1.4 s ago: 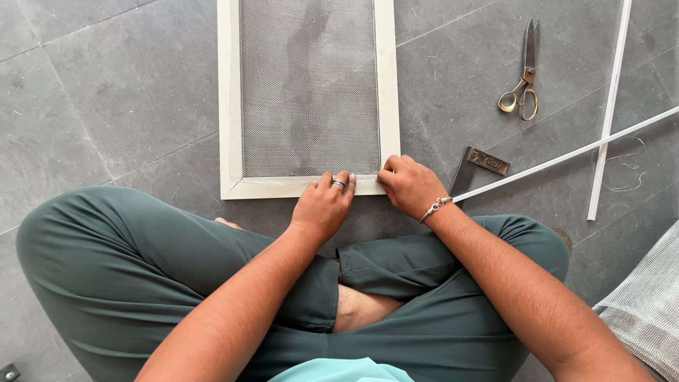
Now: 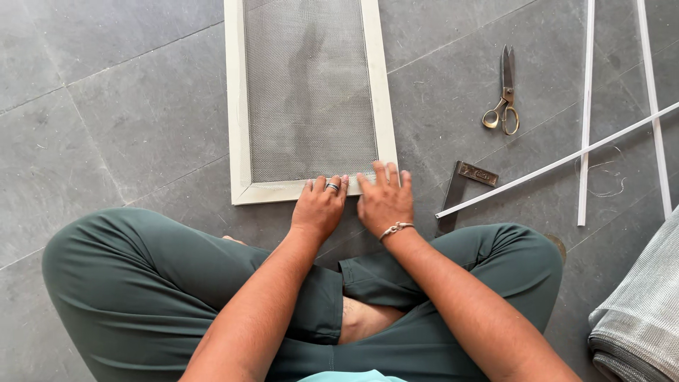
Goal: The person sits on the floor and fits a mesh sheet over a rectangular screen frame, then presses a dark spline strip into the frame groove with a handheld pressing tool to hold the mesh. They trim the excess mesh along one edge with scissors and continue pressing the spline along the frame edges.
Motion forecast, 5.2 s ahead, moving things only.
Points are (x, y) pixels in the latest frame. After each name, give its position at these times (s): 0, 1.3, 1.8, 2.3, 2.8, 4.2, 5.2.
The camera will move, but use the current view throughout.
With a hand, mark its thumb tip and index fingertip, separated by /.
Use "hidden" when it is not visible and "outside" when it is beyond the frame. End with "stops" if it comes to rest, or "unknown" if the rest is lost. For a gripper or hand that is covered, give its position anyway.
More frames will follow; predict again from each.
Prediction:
white rectangular screen frame with mesh: (311, 95) (310, 73) (312, 71) (311, 70) (312, 74) (312, 70) (311, 84)
left hand: (337, 198)/(343, 175) (308, 193)/(308, 162) (272, 190)/(262, 174) (268, 170)/(240, 159) (270, 175)/(231, 160) (266, 170)/(238, 168) (305, 205)/(313, 166)
right hand: (362, 197)/(359, 175) (360, 186)/(359, 169) (360, 189)/(360, 168) (298, 195)/(299, 169) (291, 199)/(296, 167) (308, 199)/(305, 172) (367, 190)/(361, 159)

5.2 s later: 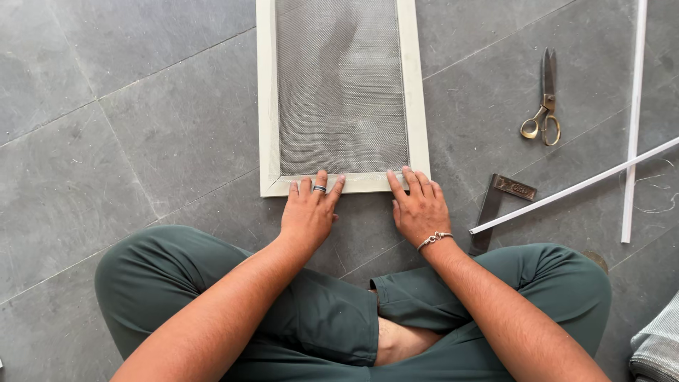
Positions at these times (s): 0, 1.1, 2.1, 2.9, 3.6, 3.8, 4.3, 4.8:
white rectangular screen frame with mesh: (341, 93) (341, 85) (335, 115) (332, 155) stops
left hand: (333, 216)/(341, 177) (326, 195)/(340, 175) (386, 205)/(387, 193) (374, 246)/(372, 243) (358, 251)/(360, 235) (352, 249)/(356, 236) (357, 229)/(350, 224) (328, 250)/(331, 238)
right hand: (397, 202)/(391, 171) (408, 189)/(405, 171) (401, 204)/(401, 194) (392, 246)/(393, 238) (393, 247)/(392, 235) (372, 250)/(374, 238) (370, 236)/(374, 233) (347, 248)/(352, 240)

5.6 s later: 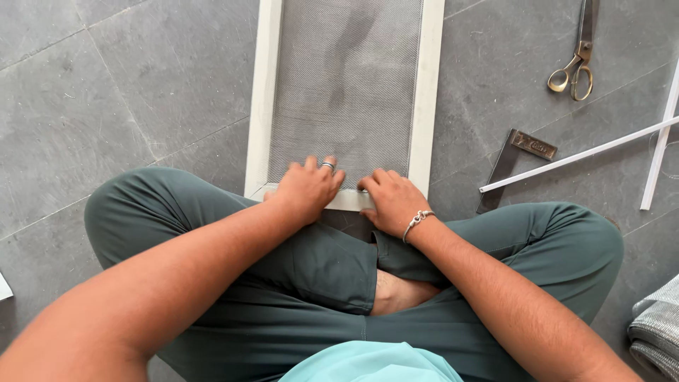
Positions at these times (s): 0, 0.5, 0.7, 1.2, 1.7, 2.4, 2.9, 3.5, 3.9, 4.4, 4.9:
white rectangular screen frame with mesh: (346, 100) (366, 89) (366, 88) (366, 79) (368, 84) (367, 84) (363, 78) (361, 84) (350, 86) (348, 92) (343, 101)
dark metal L-shaped try square: (513, 152) (513, 152) (513, 152) (513, 152) (513, 152) (513, 152) (513, 152) (503, 158) (490, 186) (540, 102) (421, 133)
left hand: (315, 201)/(332, 173) (342, 183)/(344, 171) (342, 180)/(341, 176) (347, 173)/(339, 164) (314, 180)/(316, 171) (291, 182)/(295, 170) (289, 174)/(287, 168) (398, 193)/(398, 177) (388, 187)/(389, 184) (385, 212)/(390, 181) (376, 214)/(381, 182)
right hand: (366, 213)/(363, 188) (360, 181)/(363, 171) (361, 179)/(365, 172) (359, 171)/(365, 168) (337, 183)/(341, 177) (319, 191)/(320, 179) (313, 168)/(314, 160) (531, 168)/(532, 147) (508, 193)/(507, 160) (555, 118)/(547, 99) (420, 133)/(427, 126)

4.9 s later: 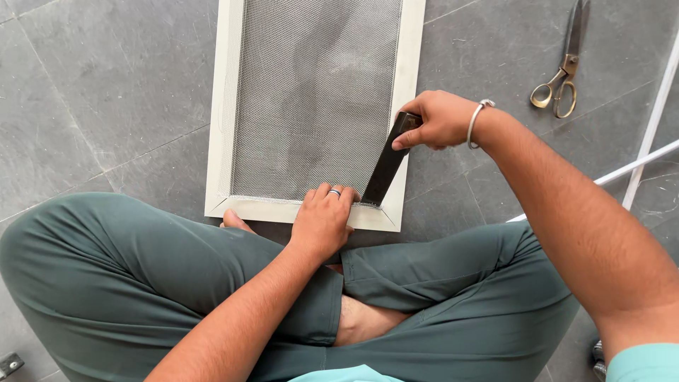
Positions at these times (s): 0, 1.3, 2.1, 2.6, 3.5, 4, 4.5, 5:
white rectangular screen frame with mesh: (315, 108) (338, 89) (372, 8) outside outside outside outside outside
dark metal L-shaped try square: (394, 152) (384, 172) (309, 114) (328, 94) (315, 85) (300, 74) (279, 51) (247, 30)
left hand: (349, 229)/(354, 197) (334, 214)/(356, 174) (252, 74)/(199, 51) (248, 82)/(201, 52) (241, 85)/(203, 53) (228, 88)/(200, 55) (227, 90)/(195, 55) (230, 93)/(195, 58)
right hand: (394, 149)/(403, 140) (394, 177)/(392, 162) (326, 115)/(332, 115) (340, 99)/(352, 96) (329, 90)/(339, 87) (321, 76)/(330, 74) (292, 63)/(301, 60) (273, 45)/(280, 41)

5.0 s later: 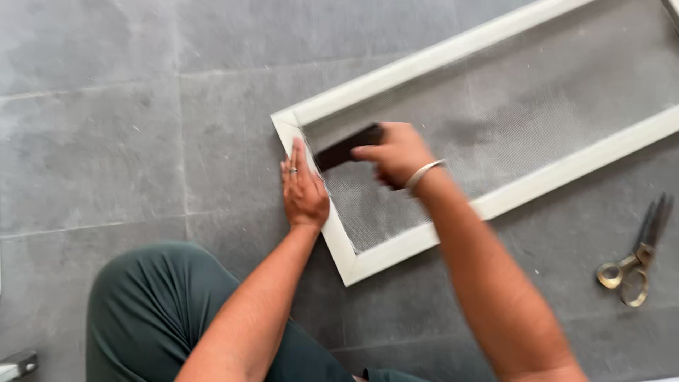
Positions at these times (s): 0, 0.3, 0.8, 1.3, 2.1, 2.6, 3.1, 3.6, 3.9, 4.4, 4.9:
white rectangular screen frame with mesh: (483, 122) (480, 124) (468, 130) (463, 129) (471, 139) (470, 131) (447, 132) (391, 104) (327, 128) (339, 169) (332, 157)
dark metal L-shaped try square: (355, 146) (368, 146) (356, 145) (352, 133) (345, 135) (341, 135) (520, 220) (619, 275) (634, 285) (458, 232) (453, 301)
left hand: (312, 174)/(296, 141) (297, 138)/(274, 112) (289, 128)/(285, 115) (290, 126)/(287, 121) (290, 133)/(284, 122) (291, 131)/(285, 125) (285, 105)/(267, 86) (407, 176)/(410, 142) (289, 193)/(298, 177) (457, 245)/(456, 248) (483, 234)/(468, 229)
right hand: (367, 155)/(374, 152) (378, 152)/(387, 151) (358, 149)/(364, 143) (359, 137)/(369, 135) (354, 140)/(362, 137) (346, 140)/(350, 138) (533, 228)/(533, 231) (641, 308)/(631, 306) (656, 312)/(643, 305) (484, 284)/(479, 264) (517, 230)/(531, 222)

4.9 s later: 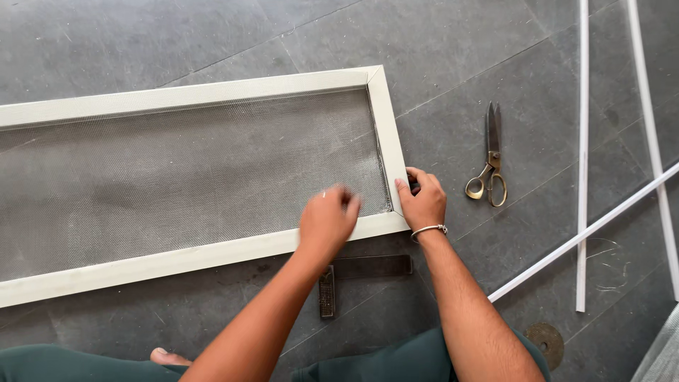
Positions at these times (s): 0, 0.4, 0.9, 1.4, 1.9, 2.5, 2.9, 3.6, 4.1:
white rectangular screen frame with mesh: (202, 183) (214, 180) (220, 177) (213, 178) (211, 176) (217, 175) (205, 176) (209, 179) (213, 178)
left hand: (359, 198)/(349, 199) (371, 156)/(375, 162) (372, 154)/(368, 164) (374, 167)/(375, 162) (380, 176)/(374, 162) (380, 174)/(377, 169) (372, 183)/(371, 175) (382, 221)/(381, 207) (390, 233)/(384, 204)

